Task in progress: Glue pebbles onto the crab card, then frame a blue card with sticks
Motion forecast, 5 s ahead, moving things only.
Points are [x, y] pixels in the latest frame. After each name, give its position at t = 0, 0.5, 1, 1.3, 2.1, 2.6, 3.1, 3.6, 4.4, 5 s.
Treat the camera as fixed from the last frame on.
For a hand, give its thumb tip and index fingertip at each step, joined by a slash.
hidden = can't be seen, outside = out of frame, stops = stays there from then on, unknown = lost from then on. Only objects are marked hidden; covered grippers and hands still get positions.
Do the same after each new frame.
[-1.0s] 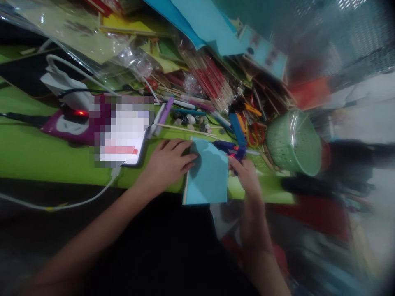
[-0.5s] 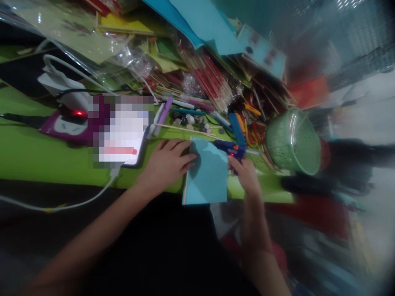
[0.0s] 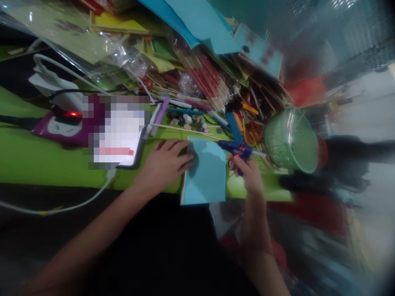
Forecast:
blue hot glue gun: [240, 151] [237, 151] [234, 150] [239, 150] [243, 152] [241, 152] [241, 152] [249, 155] [244, 153] [244, 153]
right hand: [234, 156]/[229, 160] [231, 156]/[230, 166] [229, 156]/[228, 165] [232, 155]/[230, 165] [236, 157]/[235, 168] [235, 158]/[235, 168] [236, 158]/[234, 167] [242, 160]/[241, 169] [237, 158]/[236, 167] [237, 158]/[236, 168]

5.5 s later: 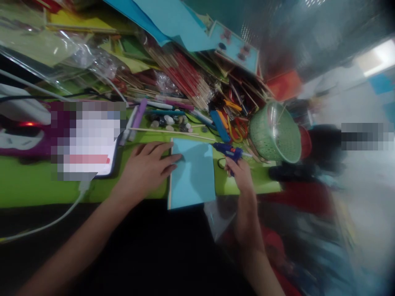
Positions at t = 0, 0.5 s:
blue hot glue gun: [232, 151] [260, 155]
right hand: [226, 157]/[226, 166] [255, 161]/[246, 161]

